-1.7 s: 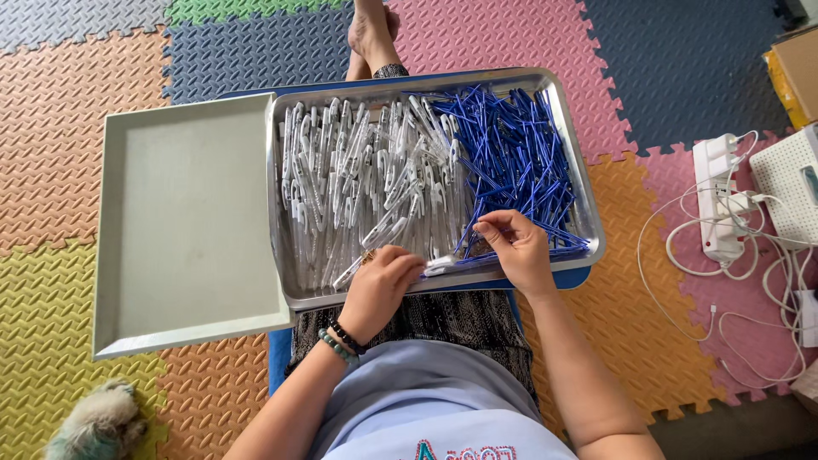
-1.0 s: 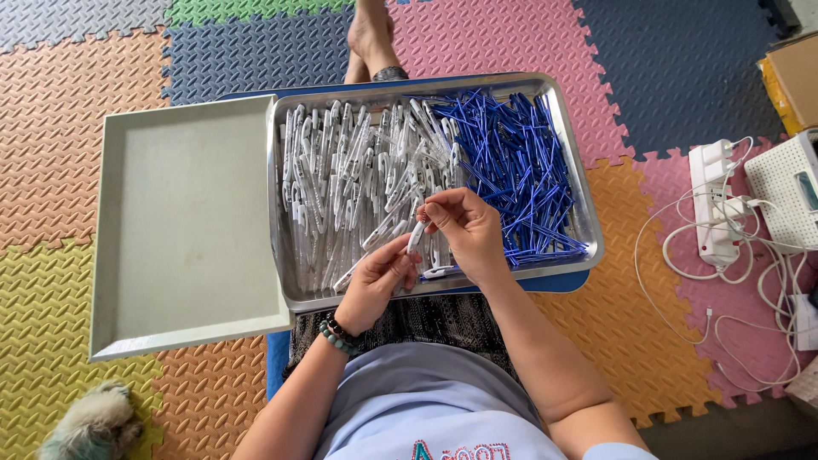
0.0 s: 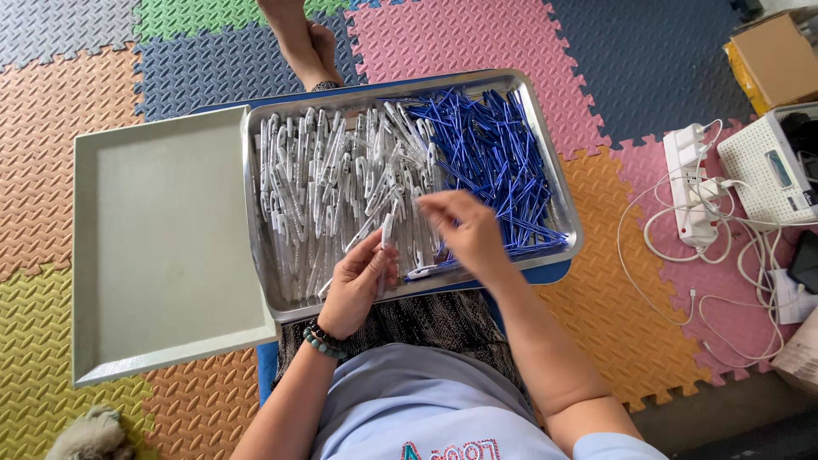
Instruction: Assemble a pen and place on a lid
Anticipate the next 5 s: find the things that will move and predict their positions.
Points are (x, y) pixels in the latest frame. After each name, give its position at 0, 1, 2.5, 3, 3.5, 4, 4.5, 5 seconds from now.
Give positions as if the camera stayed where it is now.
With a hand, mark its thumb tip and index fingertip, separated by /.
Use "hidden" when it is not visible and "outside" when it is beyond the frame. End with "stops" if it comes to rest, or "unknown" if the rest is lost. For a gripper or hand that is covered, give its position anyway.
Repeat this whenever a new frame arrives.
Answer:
clear pen barrel with white clip: (385, 245) (378, 227) (405, 240) (396, 237) stops
blue ink refill: hidden hidden (409, 209) (397, 239) (398, 243) (398, 244) (395, 242) hidden
left hand: (383, 254)/(385, 228) (386, 237)/(383, 212) (406, 256)/(404, 230) (395, 250)/(393, 223) (398, 251)/(397, 224) (399, 250)/(398, 224) (395, 248)/(395, 222) (390, 252)/(395, 223)
right hand: (423, 212)/(417, 206) (507, 173)/(511, 175) (414, 198)/(412, 182) (476, 178)/(476, 178) (406, 199)/(402, 195) (403, 200)/(394, 203) (480, 183)/(477, 179) (455, 196)/(455, 187)

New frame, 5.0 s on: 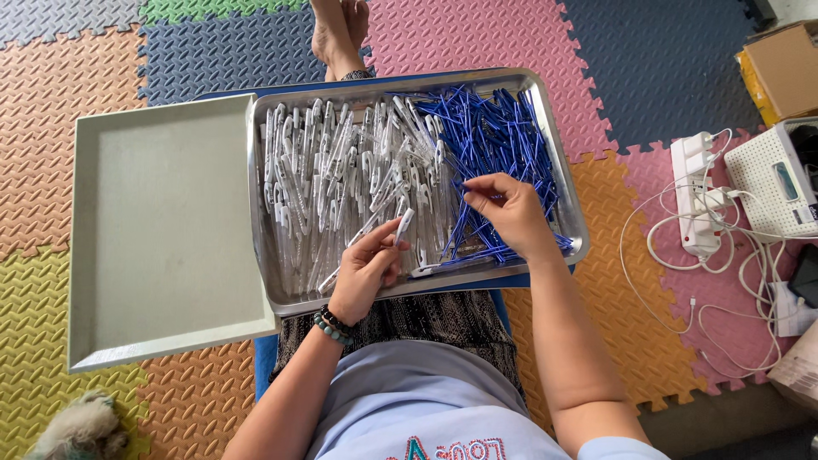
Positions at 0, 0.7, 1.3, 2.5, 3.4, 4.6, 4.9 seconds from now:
blue pen plunger: (465, 190) (432, 218) (426, 207) (422, 206) (421, 208) (415, 212) (416, 213)
right hand: (463, 196)/(463, 186) (444, 216)/(437, 212) (430, 196)/(426, 182) (428, 194)/(424, 184) (424, 195)/(428, 189) (418, 207)/(416, 202) (416, 209)/(417, 205)

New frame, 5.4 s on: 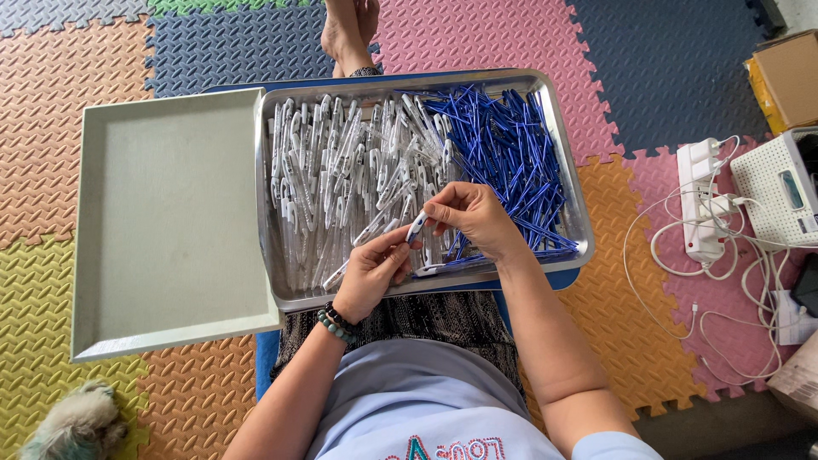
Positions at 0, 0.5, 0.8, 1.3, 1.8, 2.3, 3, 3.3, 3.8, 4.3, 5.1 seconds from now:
clear pen barrel with white clip: (409, 238) (410, 239) (409, 238) (409, 238) (411, 239) (313, 207) (225, 231) stops
clear pen barrel with white clip: hidden hidden hidden hidden hidden hidden hidden hidden (359, 236) (369, 219) (410, 248)
left hand: (406, 248)/(411, 226) (407, 248)/(412, 226) (406, 247)/(413, 225) (406, 247)/(412, 226) (408, 250)/(413, 227) (309, 210)/(313, 193) (233, 221)/(217, 207) (373, 244)/(364, 222) (367, 241)/(361, 230) (356, 225)/(341, 210) (411, 241)/(420, 228)
right hand: (424, 208)/(427, 209) (423, 205)/(430, 211) (424, 207)/(427, 208) (424, 208)/(426, 207) (423, 208)/(431, 213) (478, 187)/(477, 182) (453, 249)/(455, 250) (478, 231)/(476, 226) (480, 252)/(486, 252) (476, 256)/(482, 255) (439, 217)/(439, 215)

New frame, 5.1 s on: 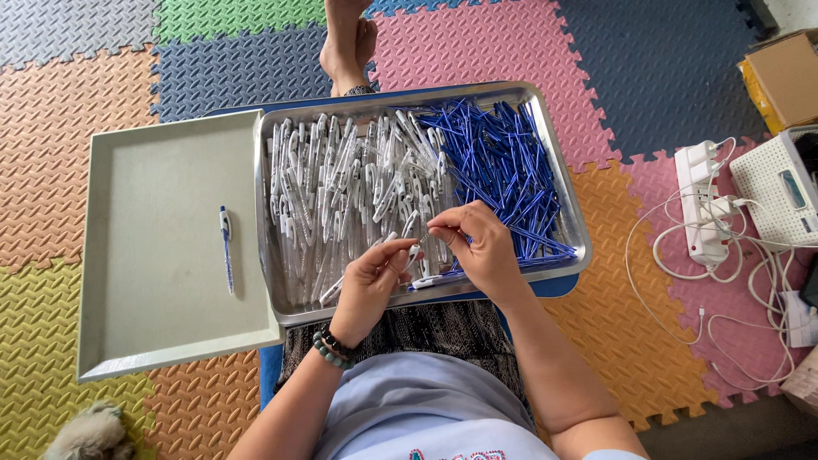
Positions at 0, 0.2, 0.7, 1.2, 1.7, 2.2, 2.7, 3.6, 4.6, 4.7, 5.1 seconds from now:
clear pen barrel with white clip: (405, 259) (407, 261) (410, 260) (387, 246) (396, 248) (409, 252) (415, 258) (411, 256) (397, 260) stops
blue ink refill: hidden hidden hidden hidden hidden (461, 200) (448, 190) (410, 255) (397, 262) stops
left hand: (406, 252)/(414, 239) (406, 254)/(414, 242) (409, 254)/(418, 245) (382, 241)/(386, 221) (396, 261)/(392, 232) (407, 267)/(410, 244) (413, 273)/(417, 252) (408, 269)/(412, 247) (396, 265)/(390, 223) stops
right hand: (431, 227)/(431, 226) (426, 231)/(426, 232) (423, 242)/(420, 244) (484, 234)/(475, 234) (471, 243)/(471, 245) (470, 189)/(481, 169) (465, 169)/(479, 145) (429, 222)/(417, 213) (484, 235)/(484, 221) (484, 234)/(485, 220) (480, 223)/(479, 219)

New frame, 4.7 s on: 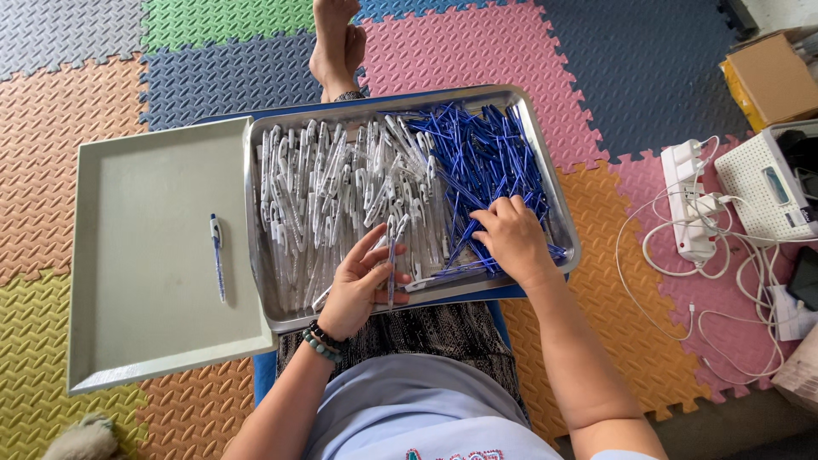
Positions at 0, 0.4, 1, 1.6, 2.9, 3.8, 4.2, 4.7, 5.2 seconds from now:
blue pen plunger: hidden (480, 220) (446, 210) (552, 179) (402, 196) (408, 209) (411, 213) (407, 217) hidden
left hand: (390, 266)/(382, 225) (389, 266)/(380, 224) (389, 269)/(384, 234) (389, 264)/(385, 234) (399, 271)/(400, 246) (400, 273)/(404, 248) stops
right hand: (477, 233)/(477, 219) (471, 222)/(471, 218) (444, 226)/(448, 187) (550, 176)/(555, 176) (401, 201)/(407, 171) (407, 206)/(404, 193) (415, 204)/(409, 200) (412, 216)/(409, 213) (412, 218)/(411, 219)

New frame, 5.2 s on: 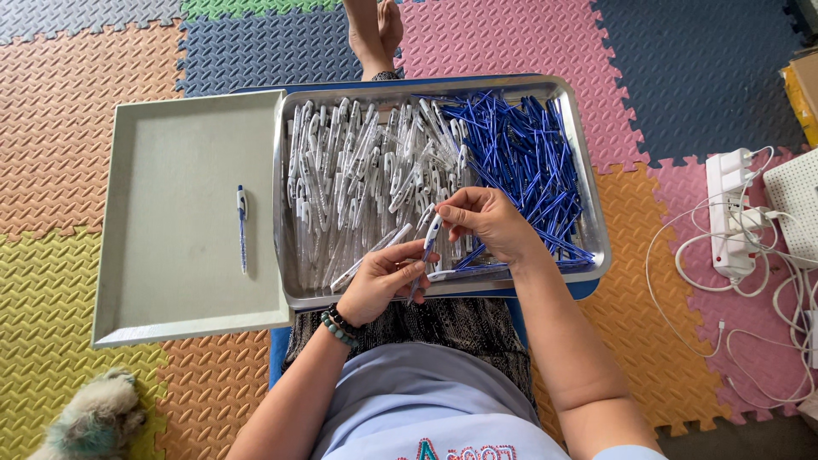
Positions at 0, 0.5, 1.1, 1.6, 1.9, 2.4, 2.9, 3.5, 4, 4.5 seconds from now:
clear pen barrel with white clip: (426, 252) (426, 252) (425, 246) (381, 235) (227, 224) (215, 231) stops
blue ink refill: (424, 254) (425, 254) (424, 250) (342, 244) (294, 241) (215, 236) stops
blue pen plunger: hidden hidden (439, 206) (290, 191) (216, 183) stops
clear pen barrel with white clip: hidden hidden hidden hidden (381, 252) (381, 252) (381, 251) (390, 246) (412, 234) (417, 234)
left hand: (424, 266)/(431, 242) (424, 265)/(430, 241) (424, 261)/(429, 238) (385, 245)/(384, 214) (235, 229)/(217, 208) (371, 243)/(367, 235) (371, 271)/(363, 256) (390, 254)/(391, 242) (411, 241)/(414, 223) (442, 244)/(432, 220)
right hand: (441, 211)/(440, 211) (440, 207)/(441, 212) (452, 198)/(450, 190) (501, 207)/(503, 203) (514, 205)/(515, 202) (490, 236)/(489, 234) (479, 258)/(483, 255) (503, 236)/(499, 229) (482, 215)/(481, 210) (442, 240)/(443, 236)

